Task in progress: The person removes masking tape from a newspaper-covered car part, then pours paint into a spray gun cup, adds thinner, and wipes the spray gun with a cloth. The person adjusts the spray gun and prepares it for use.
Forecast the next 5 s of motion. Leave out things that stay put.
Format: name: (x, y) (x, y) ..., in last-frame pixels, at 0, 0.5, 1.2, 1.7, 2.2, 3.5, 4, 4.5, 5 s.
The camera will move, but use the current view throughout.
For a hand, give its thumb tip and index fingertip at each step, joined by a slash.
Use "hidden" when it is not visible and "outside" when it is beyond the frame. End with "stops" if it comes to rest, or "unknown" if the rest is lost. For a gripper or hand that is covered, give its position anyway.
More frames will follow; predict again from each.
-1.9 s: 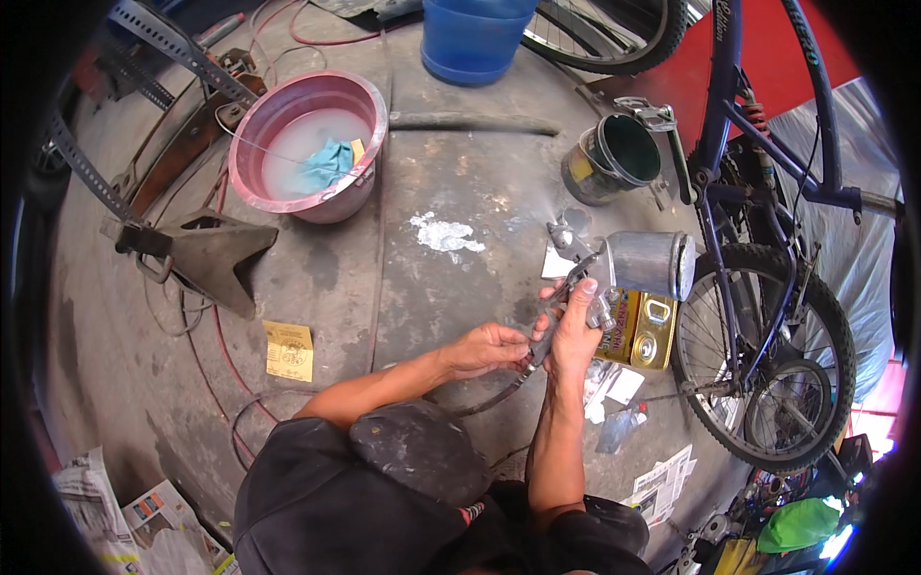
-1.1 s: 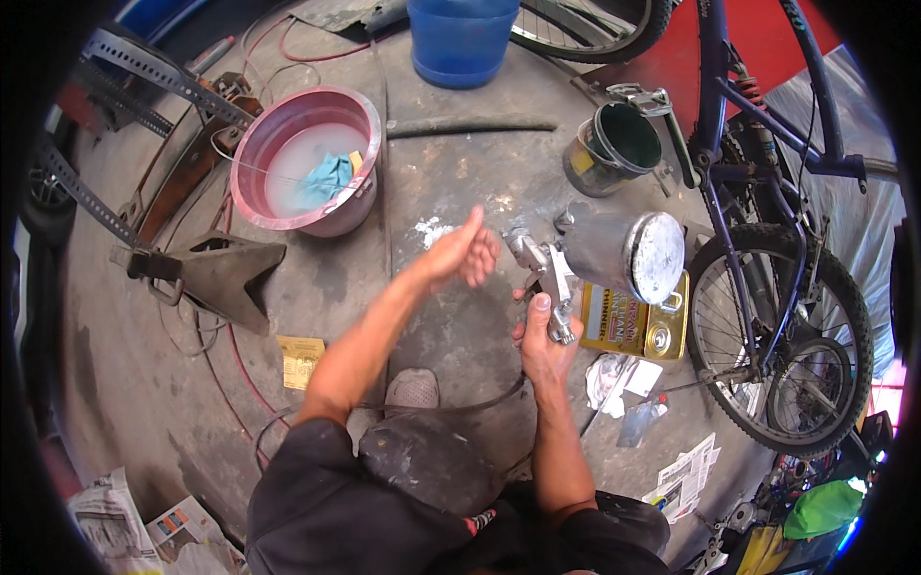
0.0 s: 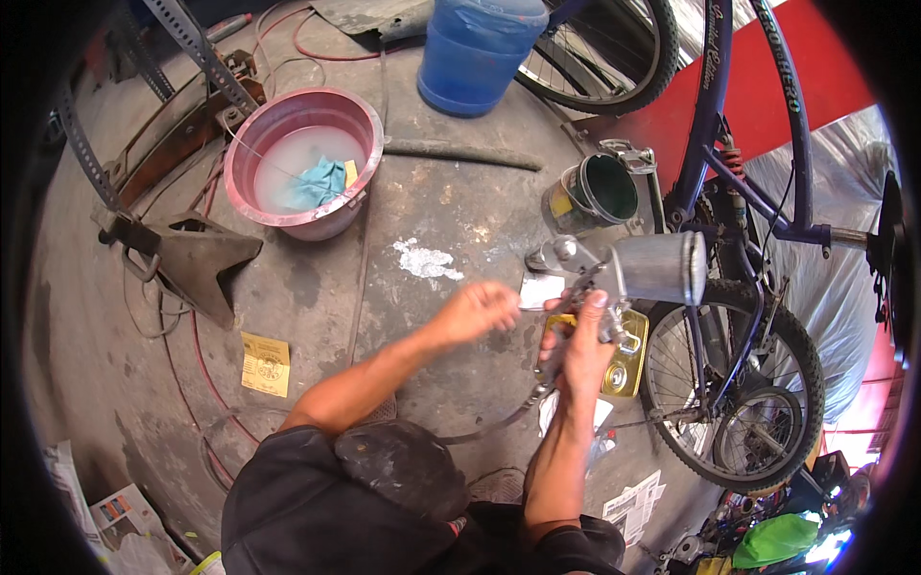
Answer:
metal spray gun with cup: (604, 283) (620, 288) (608, 296) (605, 296) (607, 305) (577, 304) (563, 296) (573, 303) (578, 310)
round paint-stained cup lid: (695, 269) (712, 284) (687, 292) (681, 282) (685, 301) (645, 284) (632, 276) (649, 298) (647, 303)
left hand: (509, 295)/(519, 306) (539, 374)/(538, 391) (521, 377)/(532, 372) (517, 382)/(525, 379) (515, 364)/(514, 380) (511, 383)/(515, 392) (504, 374)/(512, 382) (505, 364)/(510, 375) (512, 372)/(511, 385)
right hand: (598, 290)/(564, 301) (599, 299)/(566, 313) (586, 302)/(555, 317) (602, 306)/(559, 308) (591, 299)/(562, 313) (563, 305)/(540, 323) (544, 304)/(529, 325) (557, 306)/(536, 302) (602, 325)/(541, 321)

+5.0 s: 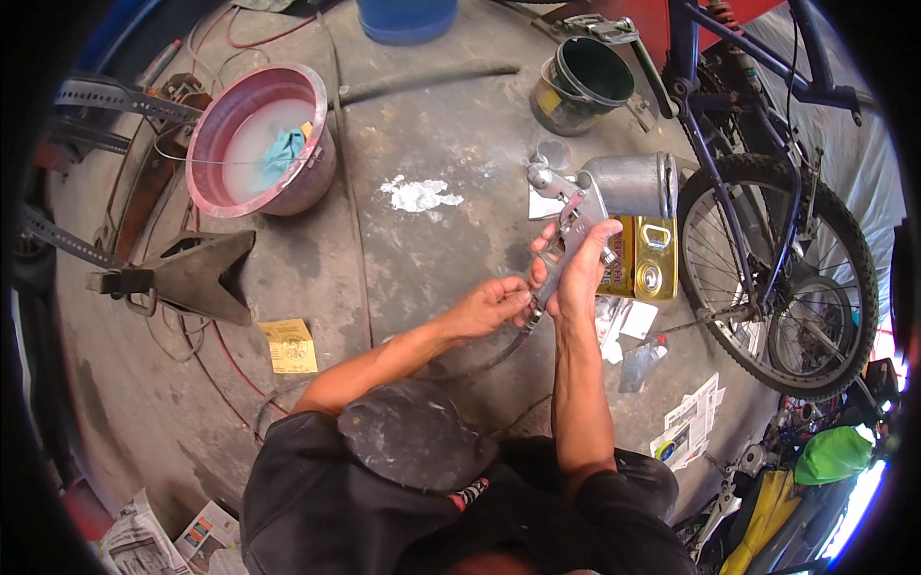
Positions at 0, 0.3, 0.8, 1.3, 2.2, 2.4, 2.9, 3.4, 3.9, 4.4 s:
metal spray gun with cup: (587, 208) (590, 212) (591, 211) (588, 209) (575, 206) (586, 203) (576, 207) (562, 204) (552, 190) (594, 192)
round paint-stained cup lid: (668, 188) (674, 193) (678, 194) (676, 189) (661, 179) (678, 178) (655, 175) (643, 159) (630, 144) (684, 170)
left hand: (530, 294)/(533, 308) (530, 293)/(533, 306) (529, 295)/(535, 306) (526, 296)/(534, 310) (521, 293)/(531, 299) (475, 306)/(474, 302) (443, 352)/(435, 349) stops
right hand: (618, 222)/(549, 229) (619, 222)/(551, 225) (611, 221)/(549, 226) (595, 214)/(547, 235) (580, 212)/(539, 230) (588, 209)/(550, 227) (575, 216)/(543, 241) (532, 214)/(531, 237) (533, 201)/(529, 233) (568, 198)/(555, 221)

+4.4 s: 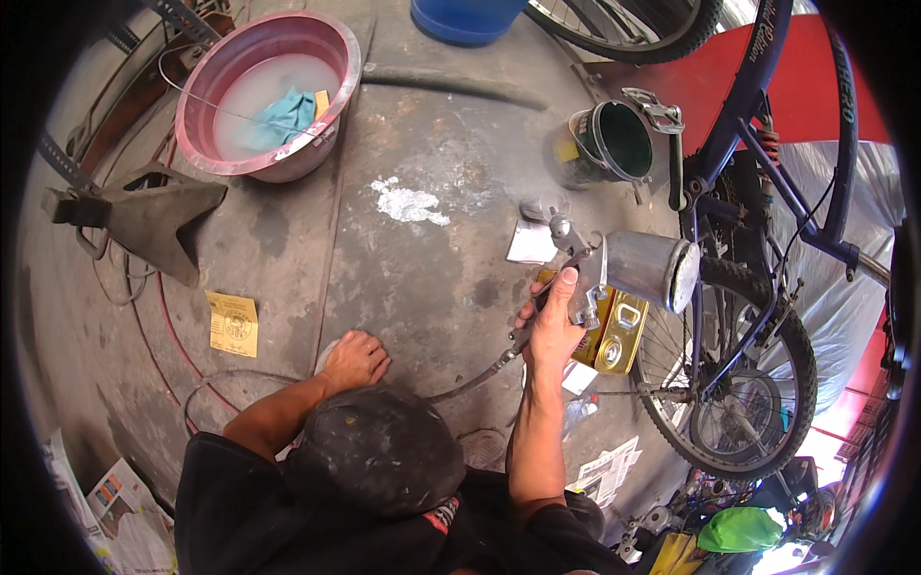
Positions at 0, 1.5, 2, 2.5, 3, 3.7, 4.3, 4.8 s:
metal spray gun with cup: (594, 269) (583, 260) (591, 272) (559, 261) (505, 314) (468, 296) (451, 321) (479, 311)
round paint-stained cup lid: (684, 277) (683, 263) (693, 301) (619, 313) (587, 319) (531, 294) (491, 381) (594, 290)
left hand: (388, 362)/(382, 359) (387, 362)/(381, 359) (388, 362)/(381, 359) (387, 362)/(382, 357) (511, 346)/(559, 262) (444, 264)/(453, 242) (429, 297)/(422, 283) (457, 279)/(446, 279)
right hand: (571, 269)/(546, 282) (571, 275)/(536, 276) (562, 270)/(538, 278) (523, 250)/(516, 264) (456, 297)/(480, 260) (438, 319)/(466, 287) (420, 362)/(451, 309) (455, 356)/(463, 323)

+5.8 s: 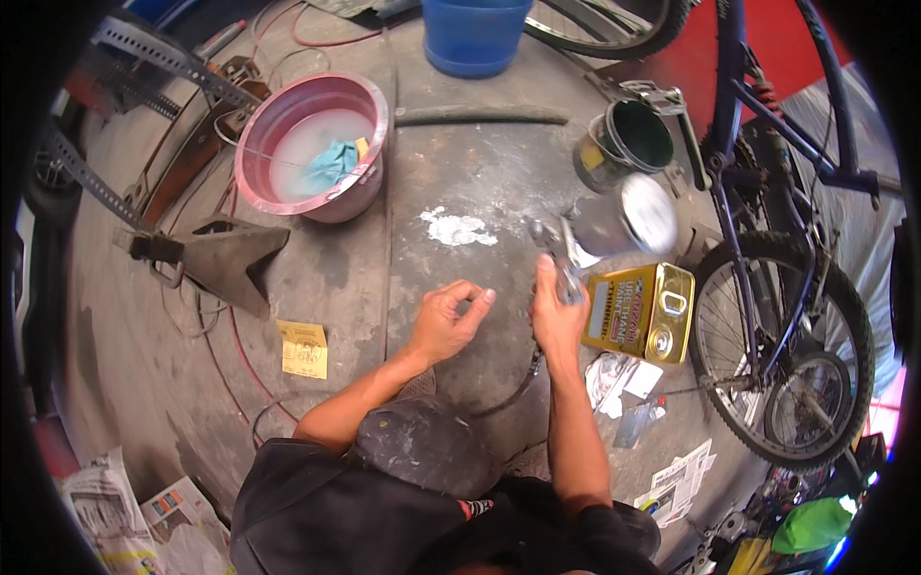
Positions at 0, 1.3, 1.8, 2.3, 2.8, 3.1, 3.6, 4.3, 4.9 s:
metal spray gun with cup: (578, 247) (516, 284) (520, 319) (510, 323) (536, 278) (530, 303) (493, 284) (531, 298) (522, 275)
round paint-stained cup lid: (649, 213) (548, 244) (587, 317) (565, 338) (536, 375) stops
gold paint thinner can: (639, 312) (639, 312) (639, 312) (639, 312) (653, 314) (657, 302) (642, 302) (655, 315) (660, 284)
left hand: (489, 289)/(484, 296) (547, 281)/(529, 209) (548, 334)/(555, 258) (531, 338)/(527, 257) (545, 289)/(551, 224) (534, 327)/(550, 247) (506, 296)/(513, 243) (537, 314)/(559, 265) (528, 293)/(540, 217)
right hand: (541, 257)/(541, 280) (552, 298)/(587, 247) (571, 303)/(572, 274) (590, 309)/(560, 312) (606, 346)/(668, 370) (630, 317)/(688, 349) (633, 320)/(708, 293) (645, 360)/(674, 288) (652, 313)/(728, 286)

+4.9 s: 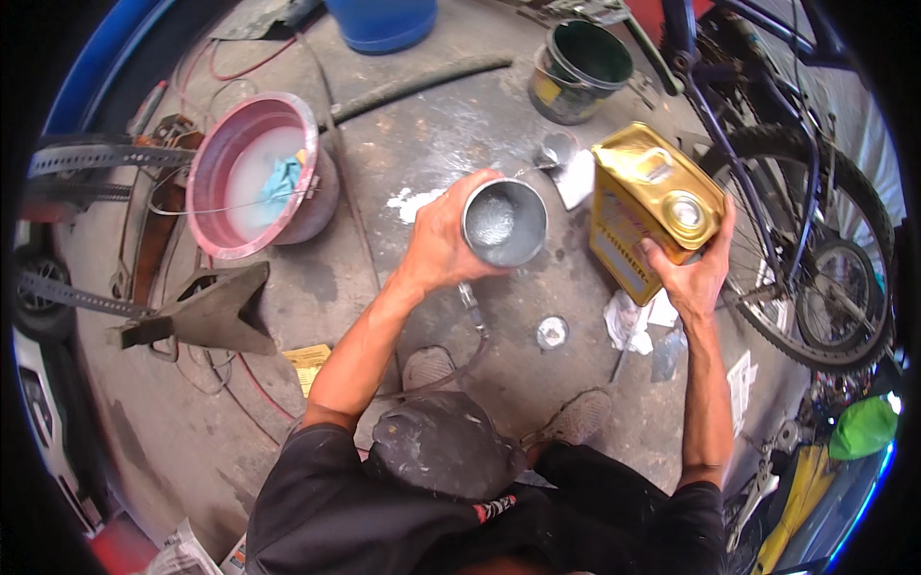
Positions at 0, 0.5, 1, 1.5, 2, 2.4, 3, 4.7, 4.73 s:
metal spray gun with cup: (497, 241) (444, 221) (452, 243) (450, 238) (443, 235) (442, 234) (457, 208) (444, 211) (445, 210)
gold paint thinner can: (655, 208) (655, 245) stops
left hand: (511, 258)/(497, 173) (486, 223)/(428, 160) (459, 260)/(416, 204) (419, 255)/(425, 265) (414, 252)/(416, 272) (413, 249)/(414, 270) (407, 231)/(410, 222) (411, 191)/(392, 179) (412, 191)/(392, 179)
right hand: (653, 244)/(730, 196) (640, 281)/(695, 288) (442, 300)/(454, 285) (440, 289)/(455, 288) (433, 282)/(449, 290) (432, 280)/(447, 288) (433, 243)/(439, 279) (461, 218)/(418, 246) (462, 217)/(419, 245)

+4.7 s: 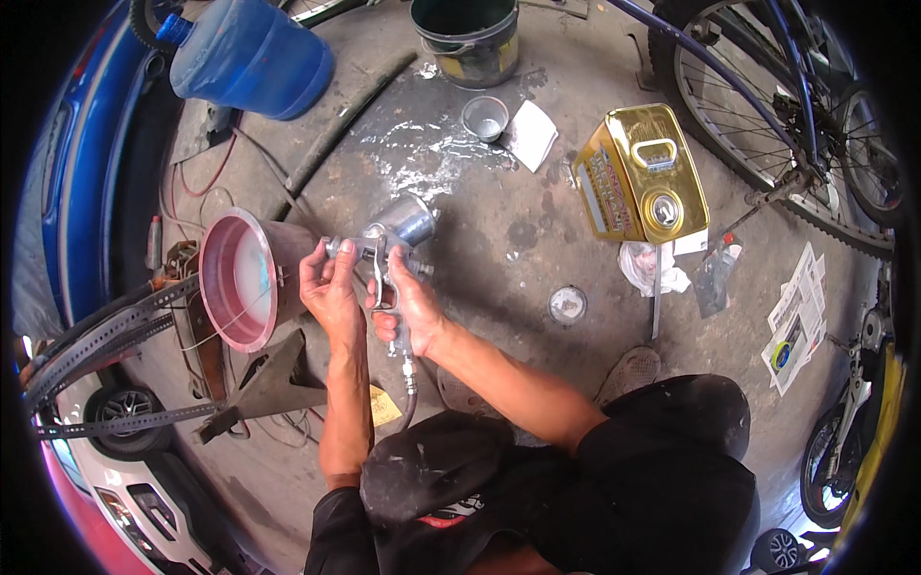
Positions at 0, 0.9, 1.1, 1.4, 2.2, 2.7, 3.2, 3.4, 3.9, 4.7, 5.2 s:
metal spray gun with cup: (386, 247) (391, 294) (380, 304) (383, 288) (428, 247) (447, 244) (437, 267) (457, 257) (460, 263) (473, 263) (473, 263)
round paint-stained cup lid: (568, 303) (568, 303) (568, 303) (568, 303) (568, 303) (568, 303) (568, 303) (568, 303) (568, 303) (567, 302) (592, 277)
flat metal mixing stick: (658, 295) (658, 295) (658, 295) (658, 295) (658, 295) (658, 295) (658, 295) (658, 295) (654, 241) (715, 279) (723, 296)
crumpled white cloth: (651, 267) (651, 267) (651, 267) (651, 267) (651, 267) (651, 267) (651, 267) (651, 267) (651, 267) (651, 267) (678, 286)
left hand: (347, 247)/(331, 243) (333, 286)/(342, 251) (337, 305)/(342, 266) (340, 302)/(340, 269) (402, 313)/(423, 310) (426, 351)/(434, 344) (468, 282)/(454, 237) (478, 268)/(466, 223) (476, 271)/(457, 213) (570, 321)/(575, 273) (586, 254)/(607, 262)
right hand: (404, 247)/(376, 289) (360, 346)/(364, 314) (362, 363)/(365, 333) (360, 352)/(368, 305) (404, 309)/(408, 278) (409, 304)/(410, 293) (431, 347)/(448, 322) (575, 346)/(591, 317) (647, 292)/(662, 270) (695, 295)/(710, 278) (673, 289)/(685, 268)

